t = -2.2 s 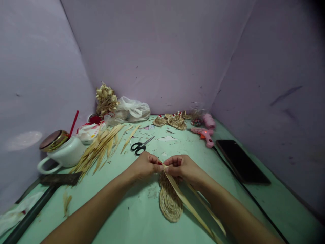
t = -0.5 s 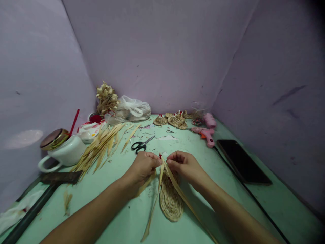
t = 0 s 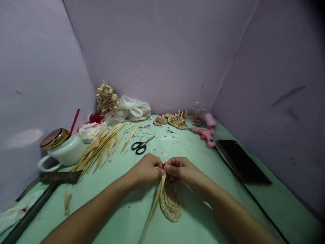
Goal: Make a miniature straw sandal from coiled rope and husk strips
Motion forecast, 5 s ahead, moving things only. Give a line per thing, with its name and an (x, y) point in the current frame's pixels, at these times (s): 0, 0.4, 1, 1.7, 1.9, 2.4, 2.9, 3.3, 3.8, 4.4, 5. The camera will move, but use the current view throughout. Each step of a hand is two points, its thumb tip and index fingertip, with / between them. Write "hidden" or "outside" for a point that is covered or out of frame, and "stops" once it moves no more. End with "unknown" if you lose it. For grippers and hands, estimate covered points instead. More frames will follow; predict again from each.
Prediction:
left hand: (162, 174)/(160, 176) (161, 171)/(160, 176) (162, 167)/(162, 172) (166, 179)/(167, 174) (167, 186)/(171, 179) (164, 165)/(163, 170) (164, 168)/(161, 172) (162, 166)/(158, 170) (160, 163)/(156, 164) (167, 168)/(164, 175) (164, 165)/(164, 171)
right hand: (162, 168)/(166, 172) (161, 166)/(167, 172) (160, 166)/(164, 167) (166, 162)/(168, 165) (165, 161)/(167, 165) (161, 164)/(163, 164) (162, 167)/(162, 160) (166, 165)/(167, 169) (164, 175)/(160, 178) (166, 159)/(171, 168) (174, 158)/(168, 157)

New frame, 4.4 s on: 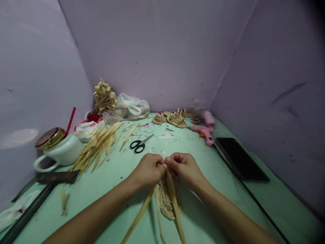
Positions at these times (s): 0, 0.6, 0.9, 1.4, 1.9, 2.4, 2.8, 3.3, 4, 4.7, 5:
left hand: (165, 167)/(162, 173) (163, 164)/(162, 170) (161, 167)/(159, 174) (163, 167)/(164, 173) (167, 159)/(164, 164) (167, 163)/(163, 168) (163, 168)/(164, 172) (169, 173)/(173, 173) (163, 167)/(159, 171) (160, 165)/(156, 167) (160, 163)/(157, 165)
right hand: (164, 158)/(169, 167) (173, 157)/(167, 156) (172, 165)/(169, 167) (171, 161)/(169, 162) (167, 156)/(167, 153) (165, 164)/(169, 167) (165, 163)/(167, 165) (167, 159)/(170, 161) (163, 164)/(164, 168) (161, 172)/(157, 177) (161, 176)/(157, 178)

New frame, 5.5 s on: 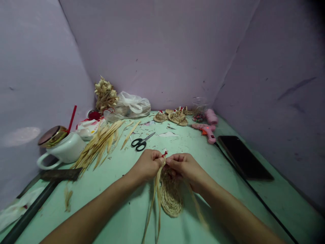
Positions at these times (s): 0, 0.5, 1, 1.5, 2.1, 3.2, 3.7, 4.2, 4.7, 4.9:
left hand: (167, 161)/(163, 166) (162, 162)/(161, 167) (168, 184)/(170, 183) (164, 152)/(154, 158) (163, 160)/(164, 166) (161, 161)/(162, 163) (163, 157)/(161, 160) (167, 159)/(163, 164) (162, 162)/(157, 168) (162, 166)/(162, 173)
right hand: (163, 161)/(166, 167) (165, 158)/(168, 163) (167, 159)/(169, 163) (157, 163)/(161, 170) (161, 158)/(164, 163) (163, 169)/(160, 176) (168, 153)/(170, 162) (164, 159)/(166, 162) (165, 161)/(167, 164) (164, 162)/(167, 163)

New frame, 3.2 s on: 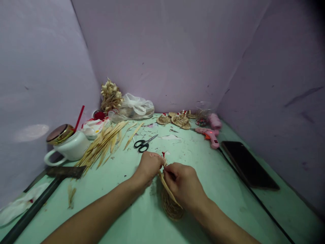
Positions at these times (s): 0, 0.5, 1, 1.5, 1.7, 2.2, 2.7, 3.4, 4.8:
left hand: (164, 164)/(165, 165) (166, 159)/(164, 163) (170, 161)/(166, 166) (164, 165)/(160, 170) (165, 168)/(164, 175) (166, 159)/(164, 167) (165, 156)/(161, 162) (165, 164)/(164, 169) (161, 164)/(162, 166)
right hand: (165, 171)/(163, 178) (171, 156)/(173, 164) (166, 161)/(169, 165) (168, 164)/(169, 167) (167, 164)/(169, 166) (166, 166)/(169, 166) (159, 170)/(163, 177) (161, 165)/(162, 167) (169, 179)/(161, 172)

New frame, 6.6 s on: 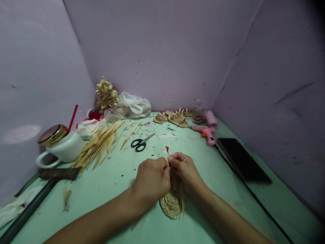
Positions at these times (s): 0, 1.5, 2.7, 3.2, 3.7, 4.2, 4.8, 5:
left hand: (168, 168)/(168, 174) (164, 166)/(163, 169) (167, 163)/(165, 168) (162, 167)/(163, 172) (165, 156)/(161, 166) (163, 157)/(157, 162) (161, 166)/(161, 169) (160, 164)/(160, 165)
right hand: (167, 159)/(171, 162) (165, 164)/(165, 167) (165, 162)/(167, 170) (167, 158)/(168, 164) (163, 159)/(166, 166) (156, 169)/(160, 179) (159, 163)/(160, 165) (161, 162)/(163, 163)

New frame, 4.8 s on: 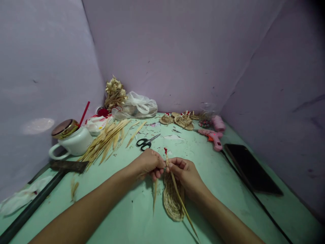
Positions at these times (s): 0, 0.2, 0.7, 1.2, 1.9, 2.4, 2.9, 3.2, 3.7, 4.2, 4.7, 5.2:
left hand: (166, 167)/(167, 169) (166, 164)/(166, 165) (168, 168)/(167, 171) (166, 166)/(168, 166) (174, 162)/(169, 167) (178, 178)/(171, 182) (176, 163)/(172, 169) (174, 163)/(171, 168) (177, 182)/(180, 185) (173, 165)/(172, 169) (168, 164)/(167, 167) (166, 165)/(167, 164)
right hand: (166, 163)/(166, 166) (168, 163)/(168, 164) (169, 166)/(168, 168) (170, 167)/(168, 170) (179, 151)/(177, 159) (172, 158)/(174, 165) (172, 162)/(175, 167) (175, 159)/(177, 163) (172, 159)/(174, 163) (169, 159)/(171, 165) (170, 164)/(172, 169) (169, 183)/(163, 176)

